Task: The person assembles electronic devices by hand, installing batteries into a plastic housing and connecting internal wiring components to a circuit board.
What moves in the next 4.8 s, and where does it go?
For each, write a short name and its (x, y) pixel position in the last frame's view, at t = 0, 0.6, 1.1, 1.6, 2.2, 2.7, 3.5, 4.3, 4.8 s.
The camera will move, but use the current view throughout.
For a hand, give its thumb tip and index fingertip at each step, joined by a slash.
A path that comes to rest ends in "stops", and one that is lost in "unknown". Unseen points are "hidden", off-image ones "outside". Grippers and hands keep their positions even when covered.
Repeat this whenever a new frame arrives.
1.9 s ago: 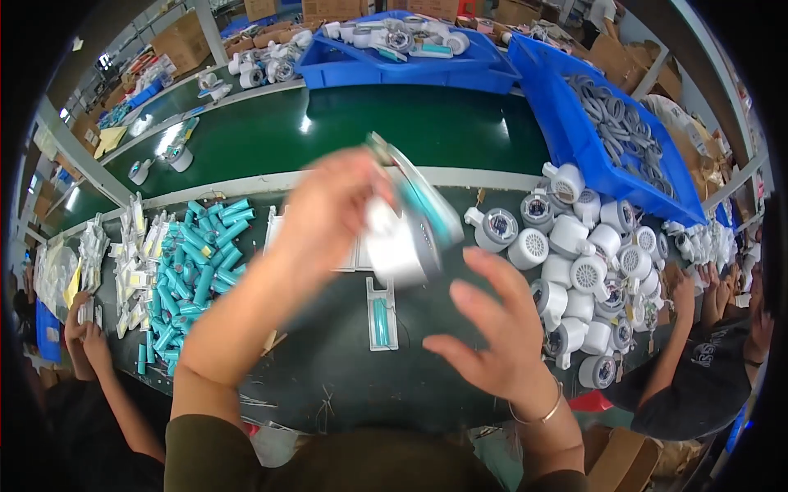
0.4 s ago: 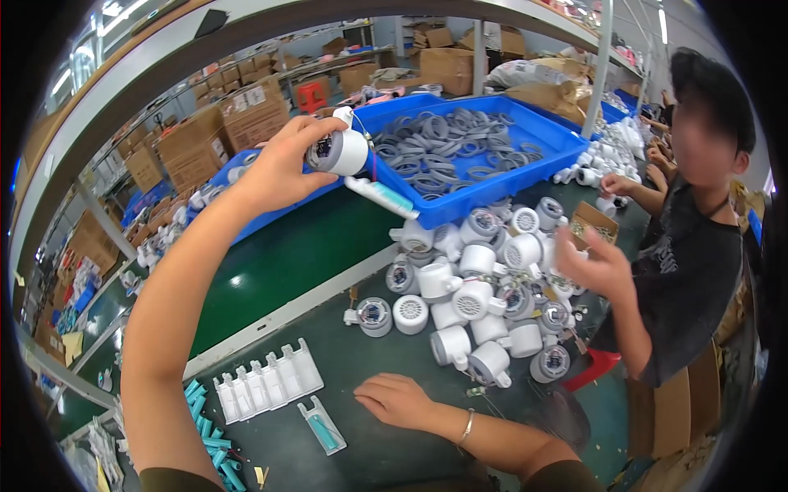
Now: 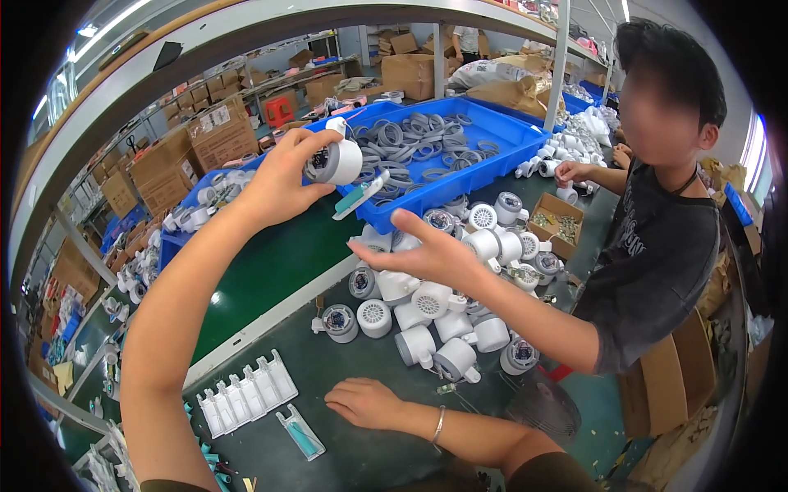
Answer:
white fan head with wired battery housing: (336, 160) (337, 151) (393, 125) (474, 154) (480, 164) (466, 151) (414, 164) (580, 178) (580, 178)
left hand: (327, 190)/(340, 140) (326, 180)/(338, 128) (380, 153)/(399, 96) (480, 182)/(509, 132) (484, 194)/(507, 144) (473, 201)/(493, 156) (420, 197)/(407, 141) (241, 282)/(239, 267) (250, 354)/(250, 346)
right hand: (332, 405)/(332, 402) (331, 410)/(331, 406) (330, 408)/(330, 405) (325, 409)/(326, 403) (485, 230)/(502, 224) (486, 159)/(508, 168) (451, 239)/(479, 236) (378, 409)/(387, 400) (365, 430)/(375, 422)

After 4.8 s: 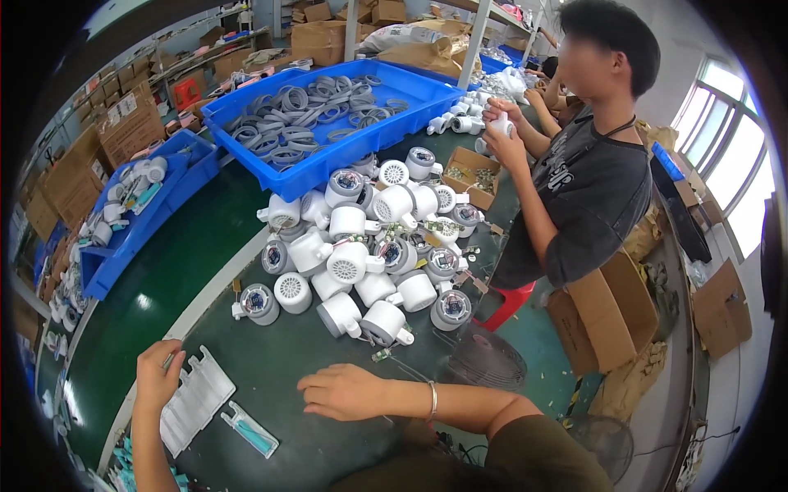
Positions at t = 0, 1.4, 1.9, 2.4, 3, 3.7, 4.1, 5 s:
white housing with teal battery: (251, 432) (276, 434) (290, 423) (298, 411) (286, 404) (286, 398) (289, 402) (285, 420)
white fan head with circuit board: (259, 304) (259, 304) (275, 294) (259, 394) (281, 426) (279, 424) (282, 431) hidden
left hand: (179, 356)/(177, 347) (284, 445)/(277, 435) (249, 272)/(253, 281) (253, 364)/(258, 352) (281, 410)/(279, 397) (288, 418)/(282, 409) stops
right hand: (310, 412)/(318, 402) (282, 425)/(281, 421) (302, 411)/(295, 409) (320, 400)/(311, 401) (295, 404)/(295, 403) (304, 413)/(304, 408) (304, 412)/(304, 408) (298, 415)/(296, 411)

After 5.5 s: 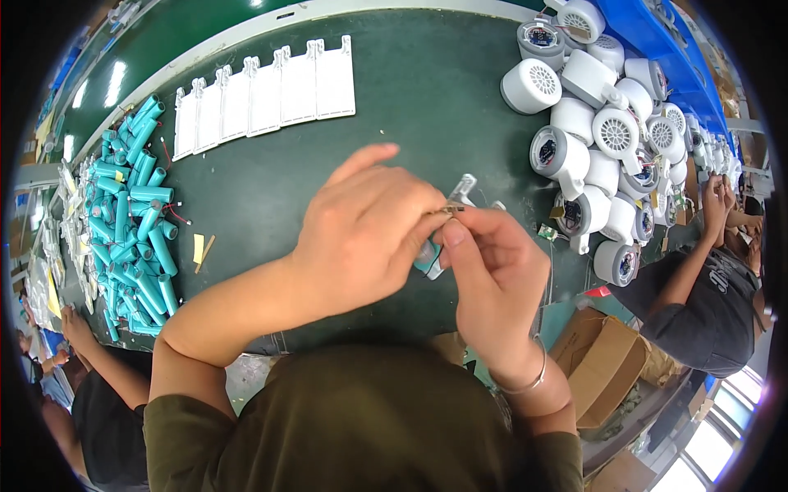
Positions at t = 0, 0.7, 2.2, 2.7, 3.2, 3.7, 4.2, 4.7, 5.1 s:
white housing with teal battery: (441, 240) (454, 226) (150, 12) (105, 51) stops
white fan head with circuit board: hidden (404, 244) (130, 37) (111, 68) stops
row of white plastic housings: (264, 98) (264, 98) (264, 98) (275, 122) (312, 188) stops
teal battery: hidden hidden hidden hidden hidden (155, 205) (161, 171) (423, 182) (395, 215)
left hand: (426, 219)/(432, 209) (427, 246)/(446, 217) (161, 43)/(153, 27) (210, 142)/(208, 127) (139, 200)/(147, 181) (163, 222)/(158, 204) (143, 172)/(153, 137) (276, 176)/(256, 100) (354, 232)/(371, 199)
right hand: (453, 232)/(450, 219) (461, 236)/(455, 223) (376, 100)/(378, 66) (381, 160)/(386, 88) (477, 193)/(490, 135) (462, 209)/(457, 182) (362, 235)/(350, 188) (445, 179)/(432, 166) (397, 223)/(408, 190)

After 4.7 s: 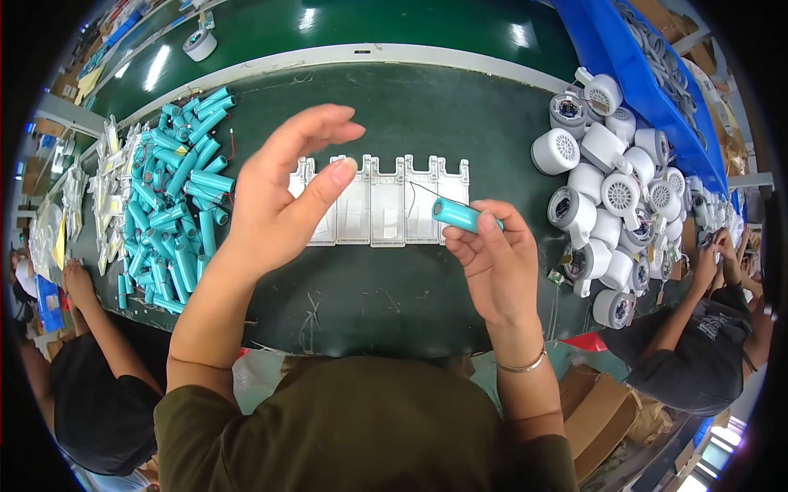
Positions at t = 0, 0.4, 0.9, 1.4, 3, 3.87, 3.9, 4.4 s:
teal battery: (465, 216) (441, 239) (224, 153) hidden hidden hidden hidden hidden
teal battery: hidden hidden hidden hidden (375, 184) (469, 262) (470, 265) (458, 215)
left hand: (358, 187)/(357, 121) (407, 247)/(422, 224) (197, 198)/(184, 162) unknown
right hand: (483, 216)/(474, 205) (442, 246)/(454, 220) (406, 268)/(424, 220) (454, 288)/(458, 280) (445, 224)/(444, 189) (476, 262)/(478, 242) (484, 256)/(488, 237) (457, 193)/(463, 185)

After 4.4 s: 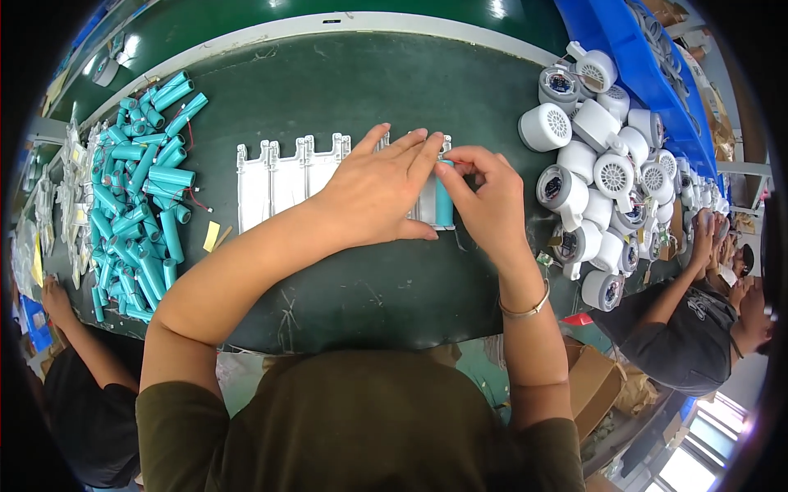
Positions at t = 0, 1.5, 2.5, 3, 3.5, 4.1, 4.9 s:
teal battery: hidden (200, 104) (438, 227) (412, 190) (407, 192) (403, 200) (407, 181)
teal battery: hidden hidden hidden hidden hidden (182, 145) (401, 225)
left hand: (428, 228)/(435, 137) (198, 121)/(192, 104) (407, 253)/(411, 198) (389, 225)/(406, 124) (389, 222)/(405, 132) (386, 203)/(391, 121) (367, 277)/(368, 190)
right hand: (441, 169)/(448, 161) (497, 201)/(501, 191) (452, 226)/(468, 181) (412, 168)/(416, 157) (408, 173)/(410, 161) (411, 167)/(418, 150) (394, 216)/(403, 180)

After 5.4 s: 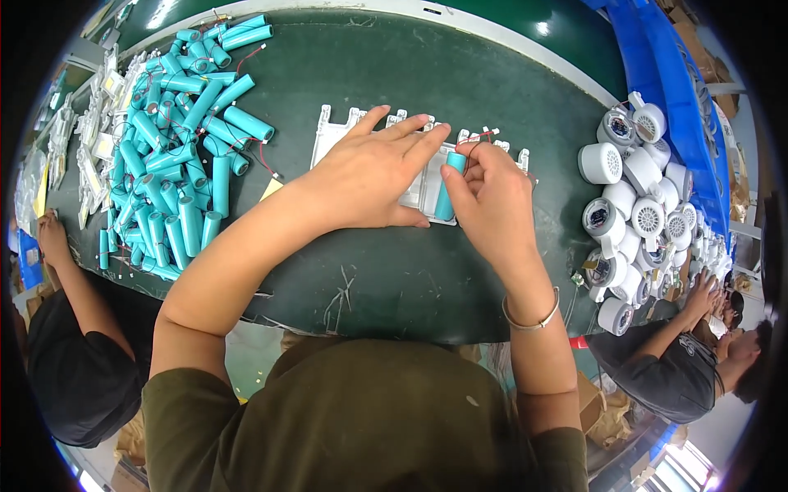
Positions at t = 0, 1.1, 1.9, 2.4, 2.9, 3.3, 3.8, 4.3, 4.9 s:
teal battery: hidden hidden hidden (421, 238) (411, 173) (410, 174) (408, 172) (403, 187) (404, 178)
teal battery: hidden hidden hidden (225, 94) (225, 94) (225, 94) (225, 94) (225, 94) (244, 74)
left hand: (414, 216)/(444, 127) (271, 101)/(287, 71) (203, 77)/(217, 44) (414, 254)/(430, 216) (379, 211)/(400, 107) (385, 206)/(400, 119) (386, 204)/(400, 120) (396, 204)/(397, 118) (243, 67)/(231, 66)
right hand: (448, 170)/(459, 153) (473, 195)/(491, 169) (435, 234)/(448, 217) (424, 259)/(432, 224) (415, 151)/(423, 139) (409, 151)/(420, 146) (412, 147)/(421, 141) (407, 154)/(419, 141) (456, 210)/(465, 192)

